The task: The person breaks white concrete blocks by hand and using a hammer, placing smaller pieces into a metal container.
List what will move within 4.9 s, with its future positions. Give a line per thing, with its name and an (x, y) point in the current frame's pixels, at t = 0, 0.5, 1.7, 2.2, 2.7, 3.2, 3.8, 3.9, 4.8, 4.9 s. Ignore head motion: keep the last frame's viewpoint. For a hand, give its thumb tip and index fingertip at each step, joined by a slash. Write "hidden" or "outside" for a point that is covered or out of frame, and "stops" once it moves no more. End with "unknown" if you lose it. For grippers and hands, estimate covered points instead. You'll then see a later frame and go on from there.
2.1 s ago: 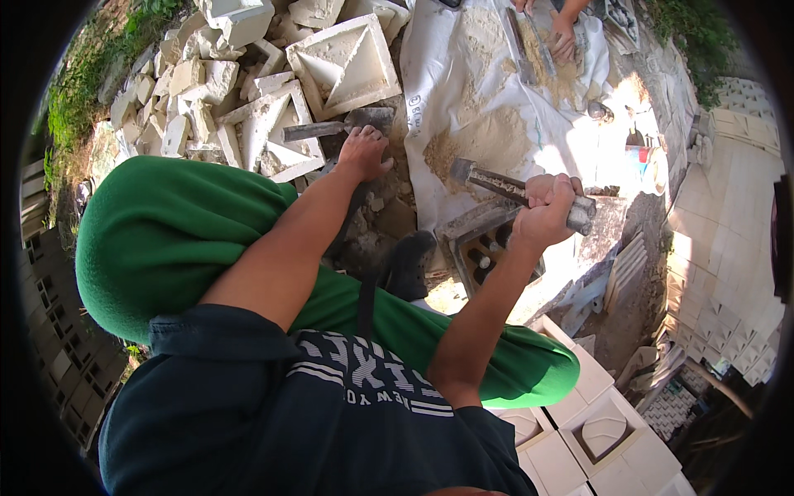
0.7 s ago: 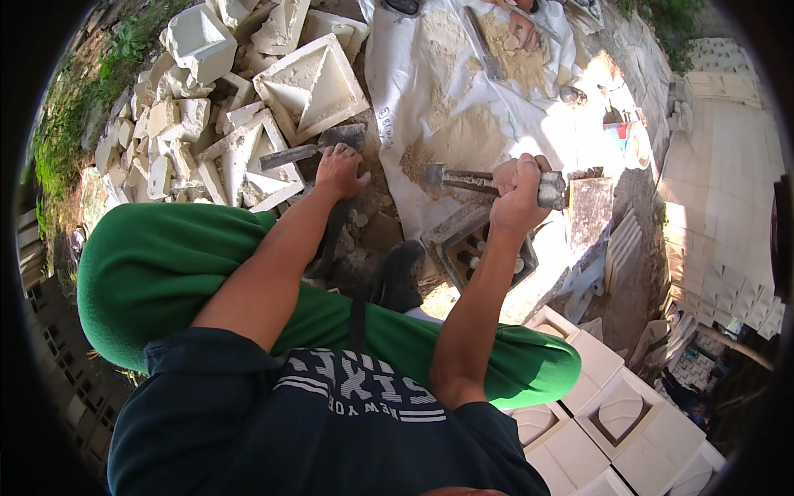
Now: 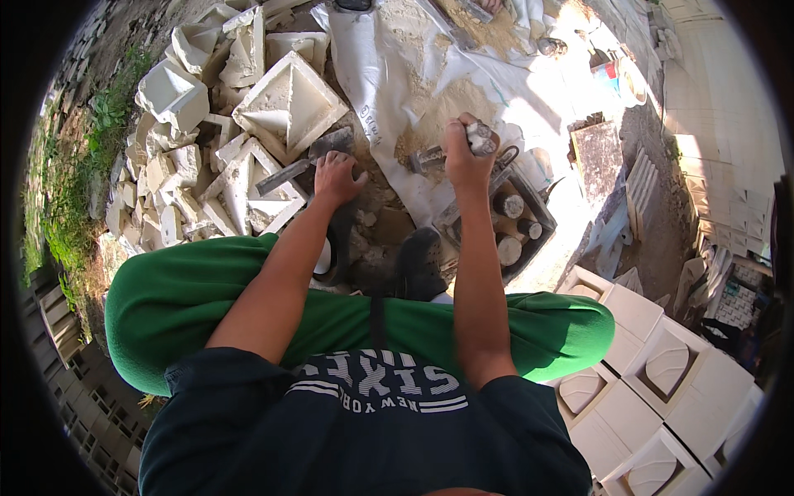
heavy metal rod hammer (tamper): (454, 149) (466, 143) (451, 128) (445, 127) (445, 144) (451, 132) (440, 121) stops
right hand: (459, 117)/(458, 139) (465, 111)/(462, 126) (453, 98)/(452, 107) (435, 107)/(434, 127) (439, 120)/(439, 141) (463, 105)/(460, 125) (452, 91)/(450, 101) (444, 92)/(444, 99) (457, 84)/(462, 98) (445, 86)/(450, 99)

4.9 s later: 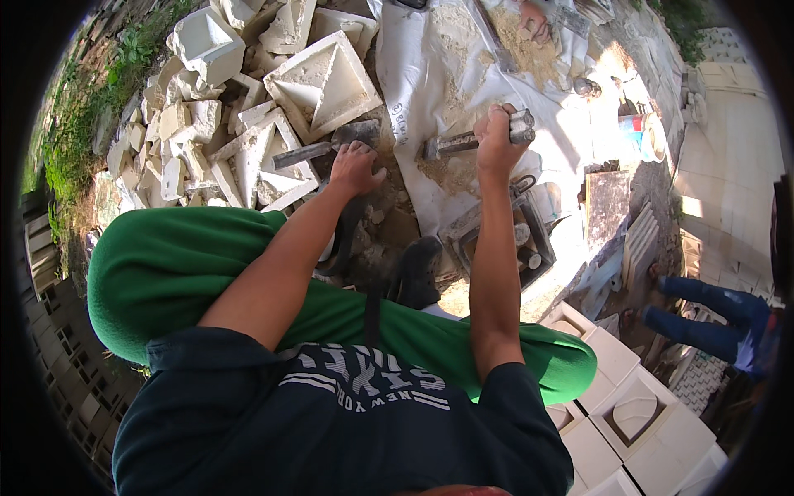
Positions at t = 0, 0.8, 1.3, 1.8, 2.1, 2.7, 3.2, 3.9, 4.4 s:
heavy metal rod hammer (tamper): (478, 139) (542, 157) (527, 156) (504, 153) (486, 149) (482, 147) (508, 162) (482, 159) (517, 172)
left hand: (383, 174)/(372, 161) (384, 171)/(374, 159) (383, 172)/(374, 161) (382, 172)/(372, 160) (384, 172)/(373, 161) (384, 173)/(374, 161) (384, 172)/(374, 160) (405, 181)/(393, 175) (404, 169)/(394, 166)
right hand: (497, 106)/(499, 120) (583, 130)/(584, 153) (554, 126)/(552, 140) (526, 125)/(527, 138) (501, 123)/(500, 135) (499, 120)/(498, 132) (522, 131)/(521, 152) (502, 133)/(502, 144) (537, 146)/(535, 155)

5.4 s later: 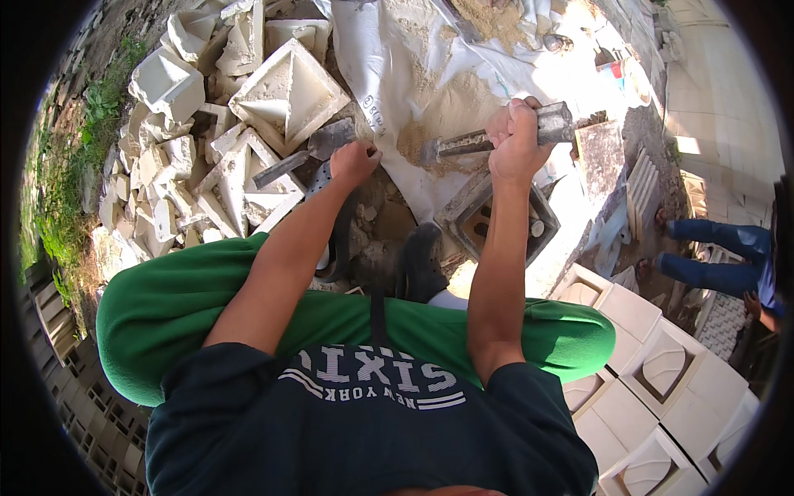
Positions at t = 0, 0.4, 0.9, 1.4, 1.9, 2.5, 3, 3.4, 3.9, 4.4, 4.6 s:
heavy metal rod hammer (tamper): (500, 138) (469, 139) (470, 132) (470, 134) (480, 139) (462, 137) (467, 113) (518, 120) (503, 127) (493, 128) (517, 131)
right hand: (513, 101)/(514, 111) (488, 103)/(490, 108) (486, 102)/(487, 111) (482, 101)/(480, 109) (492, 106)/(489, 112) (470, 105)/(474, 122) (471, 81)/(475, 97) (536, 85)/(540, 111) (511, 92)/(522, 121) (502, 95)/(510, 116) (522, 97)/(531, 124)

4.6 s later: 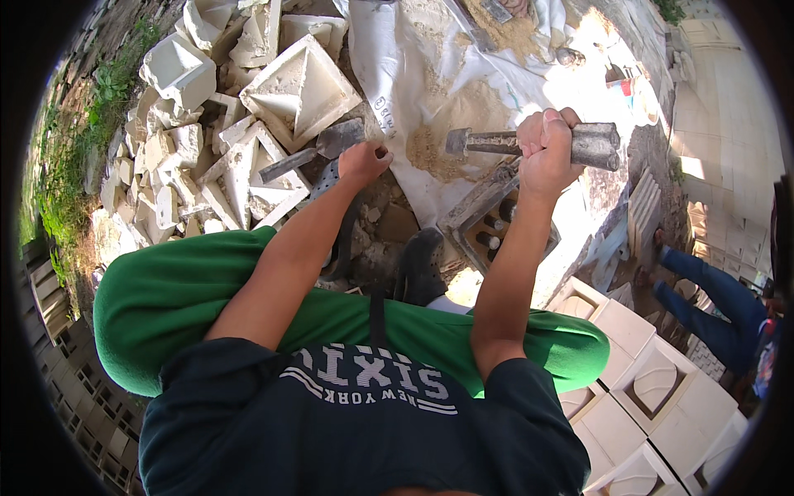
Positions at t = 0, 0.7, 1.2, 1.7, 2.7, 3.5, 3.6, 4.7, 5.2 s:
heavy metal rod hammer (tamper): (530, 144) (507, 130) (517, 144) (474, 106) (505, 147) (478, 139) (499, 138) (507, 135) (512, 167)
left hand: (390, 157)/(382, 156) (385, 153)/(372, 153) (315, 25)/(323, 5) (138, 129)/(139, 107) (391, 168)/(382, 143) (392, 160)/(386, 149) stops
right hand: (537, 111)/(544, 138) (504, 103)/(495, 120) (523, 90)/(507, 117) (464, 101)/(459, 104) (546, 132)/(542, 160) (510, 120)/(512, 144) (540, 117)/(539, 143) (534, 113)/(536, 136) (540, 156)/(537, 174)

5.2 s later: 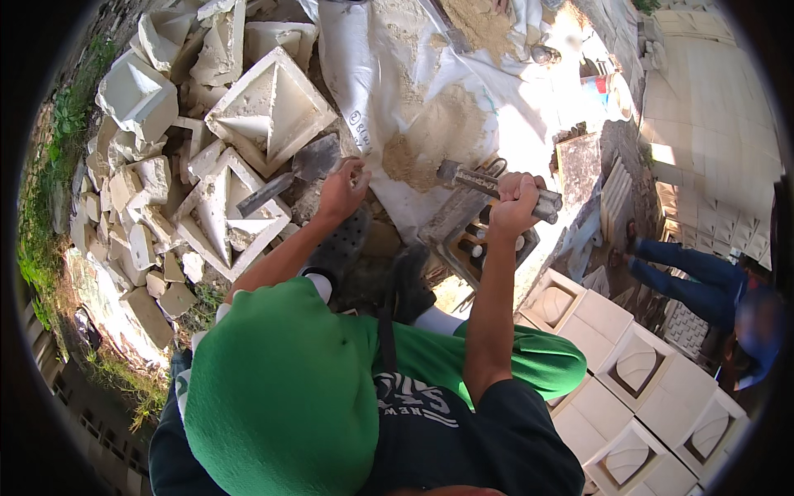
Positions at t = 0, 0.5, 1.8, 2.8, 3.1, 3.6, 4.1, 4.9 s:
heavy metal rod hammer (tamper): (498, 188) (488, 162) (516, 157) (482, 143) (516, 140) (497, 148) (504, 160) (506, 183)
left hand: (368, 175)/(362, 166) (369, 173)/(361, 166) (296, 270)/(295, 260) (354, 239)/(359, 218) (354, 238)/(360, 216) (354, 245)/(363, 218) (360, 233)/(364, 210) (312, 227)/(307, 216)
right hand: (525, 177)/(522, 195) (530, 144)/(527, 168) (551, 137)/(549, 160) (502, 127)/(508, 147) (542, 116)/(542, 141) (506, 115)/(513, 138) (510, 128)/(512, 147) (518, 154)/(522, 177)

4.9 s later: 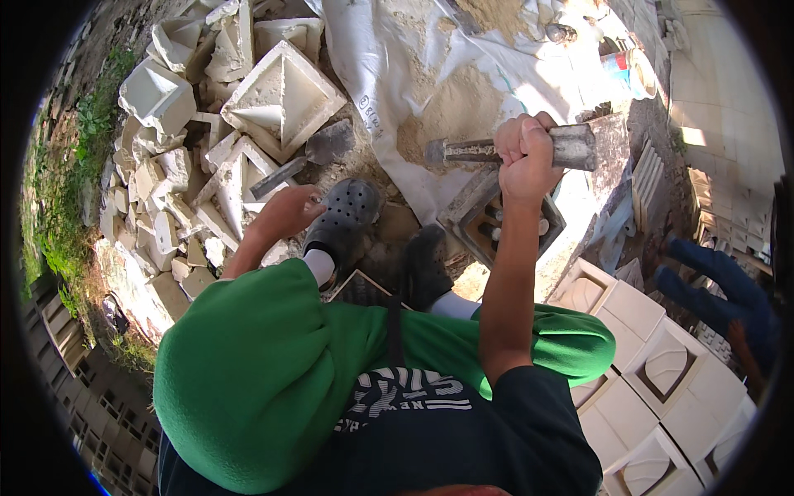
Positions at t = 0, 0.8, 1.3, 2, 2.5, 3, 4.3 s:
heavy metal rod hammer (tamper): (509, 150) (470, 124) (461, 130) (503, 117) (500, 109) (508, 118) (473, 125)
left hand: (323, 210)/(319, 200) (383, 189)/(374, 171) stops
right hand: (518, 118)/(525, 143) (492, 95)/(501, 118) (475, 102)/(486, 123) (514, 85)/(522, 105) (510, 74)/(517, 96) (524, 88)/(535, 114) (486, 99)/(488, 116)

